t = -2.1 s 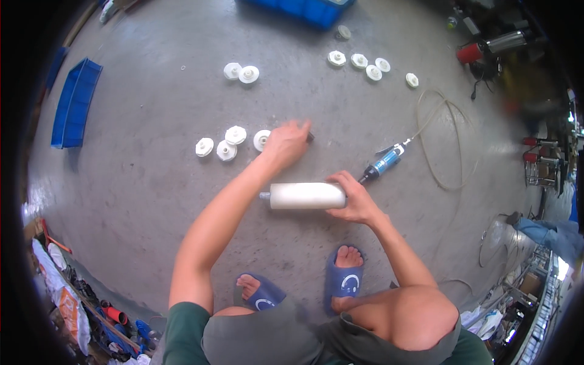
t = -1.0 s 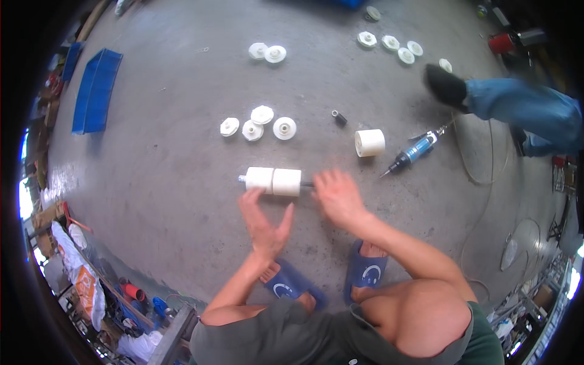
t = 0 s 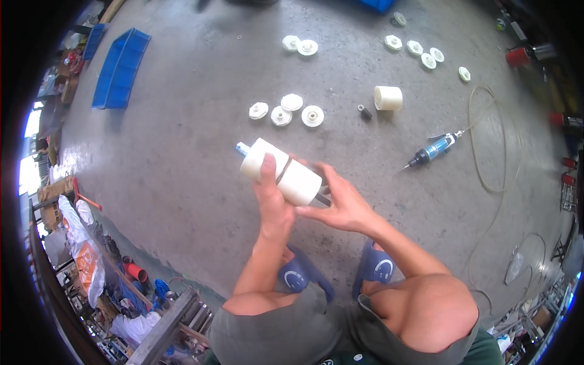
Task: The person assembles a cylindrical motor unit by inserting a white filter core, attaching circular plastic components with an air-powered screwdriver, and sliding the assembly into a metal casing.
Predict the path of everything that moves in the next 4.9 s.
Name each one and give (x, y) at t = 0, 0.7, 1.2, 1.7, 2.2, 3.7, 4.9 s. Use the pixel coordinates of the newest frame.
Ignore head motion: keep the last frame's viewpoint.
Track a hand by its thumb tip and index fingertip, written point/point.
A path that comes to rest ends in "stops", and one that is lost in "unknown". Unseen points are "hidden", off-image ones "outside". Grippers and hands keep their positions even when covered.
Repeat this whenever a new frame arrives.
dark metal shaft with blue sleeve: (282, 173) (262, 168) (267, 168) (265, 175) (269, 169) (295, 170) (308, 187)
white plastic diffuser cup: (308, 189) (377, 158) stops
white plastic diffuser cup: (259, 158) (237, 155) (248, 154) (240, 154) (250, 151) (280, 177) hidden
white plastic diffuser cup: (276, 166) (251, 163) (261, 163) (254, 166) (264, 162) hidden (290, 187)
white plastic diffuser cup: (292, 179) (266, 171) (276, 173) (268, 178) (277, 173) hidden (338, 183)
left hand: (263, 155)/(277, 153) (219, 156)/(248, 145) (240, 153)/(261, 145) (218, 158)/(251, 143) (232, 150)/(256, 136) (304, 195)/(282, 143) (277, 202)/(277, 160)
right hand: (298, 206)/(314, 173) (297, 193)/(310, 182) (292, 188)/(304, 204) (295, 195)/(314, 213) (300, 196)/(299, 201) (331, 201)/(319, 194) (360, 186)/(350, 171)

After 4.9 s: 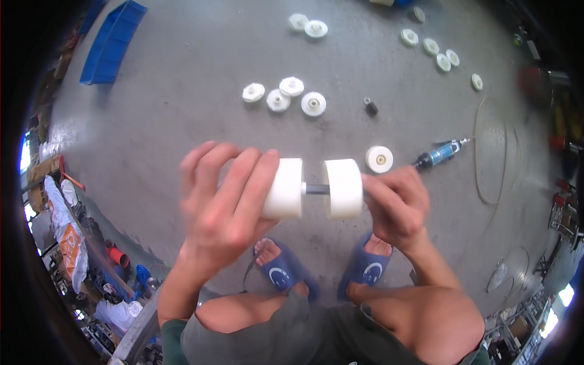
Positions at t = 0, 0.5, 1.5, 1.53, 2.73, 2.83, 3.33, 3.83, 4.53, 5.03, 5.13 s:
dark metal shaft with blue sleeve: (306, 189) (303, 167) (288, 175) (292, 170) (286, 150) (288, 148) (297, 147) (292, 150) (279, 156) (273, 158) (286, 151)
white plastic diffuser cup: hidden hidden (260, 166) (268, 161) hidden hidden hidden hidden (276, 144) (275, 144) (293, 142)
white plastic diffuser cup: (286, 188) hidden hidden hidden hidden hidden (301, 152) (297, 154) (291, 156) (292, 167) (310, 171)
white plastic diffuser cup: (342, 188) (322, 170) hidden hidden (306, 164) (305, 160) hidden hidden (302, 169) (313, 187) (321, 187)
flat white plastic ring: hidden hidden hidden hidden (323, 170) (328, 167) (346, 161) (338, 162) (325, 165) stops
white plastic impeller: hidden hidden hidden hidden hidden hidden hidden (322, 159) (319, 182) hidden hidden
left hand: (269, 202)/(274, 156) (303, 180)/(309, 151) (321, 188)/(343, 156) (321, 186)/(339, 153) (291, 170)/(310, 138) (285, 170)/(306, 135) (294, 165)/(310, 136) (295, 158)/(307, 138) (282, 163)/(288, 149) (252, 166)/(273, 133) (251, 156)/(270, 127)
right hand: (364, 192)/(357, 176) (335, 179)/(334, 169) (344, 193)/(346, 181) (342, 188)/(343, 176) (312, 179)/(322, 154) (314, 180)/(324, 153) (333, 171)/(345, 158) (329, 166)/(330, 157) (323, 191)/(322, 183) (316, 201)/(315, 189) (316, 201)/(315, 188)

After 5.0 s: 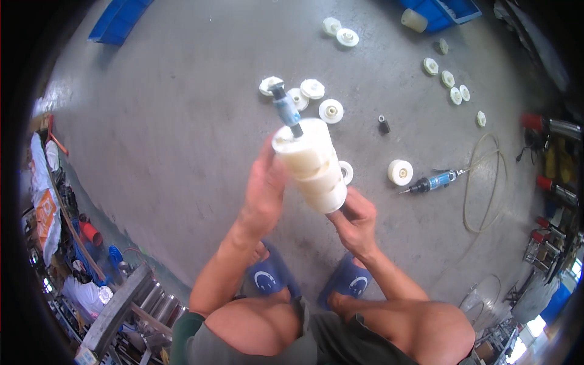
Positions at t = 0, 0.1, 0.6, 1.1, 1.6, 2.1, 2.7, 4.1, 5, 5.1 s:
dark metal shaft with blue sleeve: (308, 160) (312, 154) (315, 164) (303, 171) (222, 152) (233, 146) stops
white plastic diffuser cup: (400, 172) (400, 172) (400, 172) (400, 172) (400, 172) (400, 172) (400, 172) (408, 151) (426, 143) (434, 133)
white plastic diffuser cup: (302, 144) (309, 145) (317, 169) (307, 171) (333, 176) (379, 163) (366, 164) (383, 110) stops
white plastic diffuser cup: (313, 171) (321, 177) (324, 186) (312, 188) (319, 182) (319, 182) (309, 150) (305, 139) (306, 140) (315, 130)
white plastic diffuser cup: (325, 194) (328, 194) (330, 201) (315, 201) (330, 218) stops
flat white plastic ring: hidden hidden hidden hidden hidden hidden hidden hidden (323, 133) (352, 132)
left hand: (279, 163)/(297, 132) (278, 153)/(295, 126) (304, 156)/(316, 144) (307, 161)/(303, 153) (217, 137)/(217, 143) (304, 189)/(296, 163) (320, 160)/(313, 129) (313, 146)/(296, 109) (309, 149)/(301, 116) (312, 148)/(305, 115)
right hand: (324, 208)/(324, 196) (324, 208)/(324, 195) (327, 210)/(324, 197) (315, 200)/(343, 161) (322, 193)/(328, 166) (371, 173)/(391, 149) (355, 173)/(371, 146) (397, 157)/(417, 140) (407, 142)/(433, 133) (417, 136)/(440, 128)

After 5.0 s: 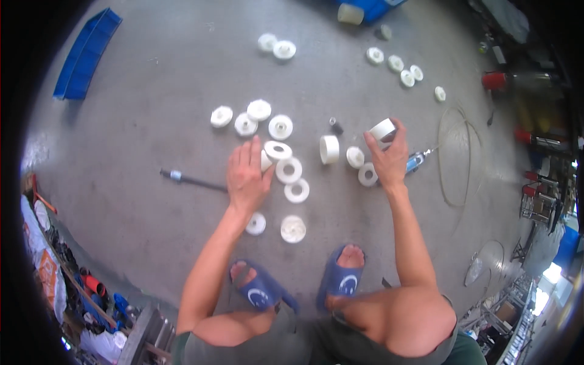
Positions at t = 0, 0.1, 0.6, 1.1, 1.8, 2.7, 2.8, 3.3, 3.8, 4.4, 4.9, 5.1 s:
cream plastic diffuser cup: (345, 13) (345, 13) (345, 13) (345, 11) (346, 10) (352, 77) (361, 73) (355, 70) (333, 113) (323, 128) stops
cream plastic diffuser cup: (357, 16) (357, 16) (357, 16) hidden hidden hidden hidden (366, 88) (363, 109) (358, 138) stops
white plastic diffuser cup: (382, 132) (390, 120) (375, 127) stops
white plastic diffuser cup: (263, 160) (271, 148) (262, 170) stops
white plastic diffuser cup: (293, 228) (293, 228) (293, 228) (331, 200) (335, 191) stops
flat white plastic ring: (277, 150) (305, 142) stops
white plastic impeller: (255, 223) (255, 223) (255, 223) (263, 216) (284, 211) stops
large blue plastic bin: (367, 8) (367, 8) (367, 8) (367, 8) (367, 8) (367, 8) (367, 8) (367, 8) (367, 8) outside (330, 3) (321, 26)
white plastic impeller: (267, 43) (267, 43) (267, 43) (267, 43) (267, 43) (267, 43) (267, 43) (267, 43) (267, 43) (270, 44) (260, 106) (260, 106)
white plastic impeller: (284, 49) (284, 49) (284, 49) (284, 49) (284, 49) (284, 49) (284, 49) (284, 49) (284, 49) (287, 51) (277, 99) (277, 99)
left hand: (270, 166)/(255, 138) (274, 164)/(260, 136) (264, 187)/(255, 171) (274, 219)/(269, 202) (233, 119)/(217, 109) (205, 88)/(191, 86) (207, 88)/(192, 86) (198, 93)/(188, 90) (210, 144)/(203, 139) (290, 51)/(278, 33) (275, 132)/(268, 117) (208, 179)/(203, 172)
right hand: (363, 136)/(388, 121) (373, 127)/(396, 113) (329, 196)/(339, 179) (322, 219)/(334, 185) (356, 35)/(354, 8) (350, 89)/(362, 69) (356, 83)/(370, 63) (354, 93)/(362, 67) (334, 131)/(333, 98) (364, 3)/outside (387, 73)/(387, 67) (396, 95)/(395, 88)

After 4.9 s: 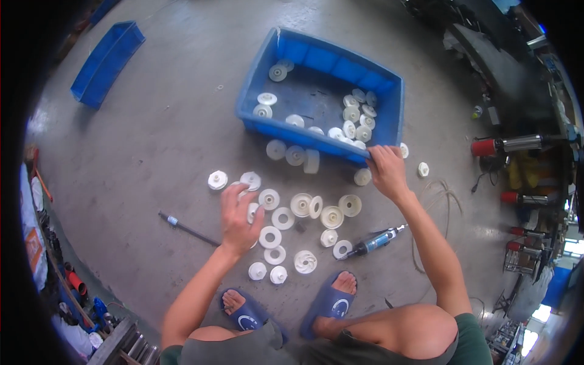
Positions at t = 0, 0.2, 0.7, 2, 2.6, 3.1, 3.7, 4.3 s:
dark metal shaft with blue sleeve: (192, 232) (192, 232) (190, 222) (269, 233) (243, 230) (258, 233) (252, 232) (240, 245)
white plastic diffuser cup: (311, 161) (311, 161) (311, 161) (298, 219) (242, 232) (259, 236) (249, 234) (237, 245)
large blue plastic bin: (324, 96) (318, 117) (315, 124) stops
cream plastic impeller: hidden hidden hidden (341, 141) (338, 148) (306, 203) (278, 209) (235, 246)
left hand: (259, 206)/(255, 193) (196, 231)/(193, 224) (198, 230)/(198, 223) (275, 244)/(261, 217) (261, 241)/(231, 208) (276, 245)/(249, 210) (269, 246)/(246, 208) (258, 259)/(240, 227)
right hand: (370, 159)/(371, 153) (374, 182)/(374, 175) (334, 168)/(328, 153) (323, 221)/(321, 216) (334, 156)/(332, 146) (306, 215)/(304, 187) (299, 216)/(272, 202) (286, 230)/(283, 207)

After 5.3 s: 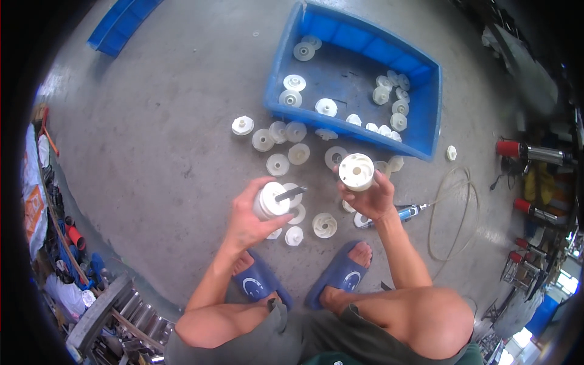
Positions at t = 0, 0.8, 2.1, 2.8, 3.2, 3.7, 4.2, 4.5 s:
dark metal shaft with blue sleeve: (276, 199) (261, 198) (294, 191) (292, 195) (287, 191) (272, 189) (267, 200) (246, 206)
cream plastic diffuser cup: (356, 172) (261, 197) (292, 191) (288, 198) (278, 197) (267, 195) (261, 201) (246, 207)
white plastic diffuser cup: (271, 201) (253, 208) (282, 200) (279, 209) (269, 205) hidden hidden hidden
flat white plastic ring: (335, 158) (335, 158) (335, 158) (335, 158) (335, 158) (331, 163) (266, 195) (247, 203)
cream plastic impeller: (381, 95) (381, 95) (341, 156) (332, 163) (285, 192) (270, 191) (269, 196) (247, 204)
left hand: (291, 215)/(277, 180) (281, 223)/(257, 173) (304, 211)/(287, 180) (298, 214)/(279, 183) (295, 215)/(276, 179) (285, 212)/(271, 180) (280, 227)/(264, 178) (251, 242)/(248, 168)
right hand: (376, 172)/(343, 157) (311, 200)/(315, 178) (357, 153)/(334, 139) (338, 172)/(329, 146) (307, 202)/(299, 180) (335, 163)/(343, 149) (319, 172)/(318, 166) (301, 223)/(306, 210)

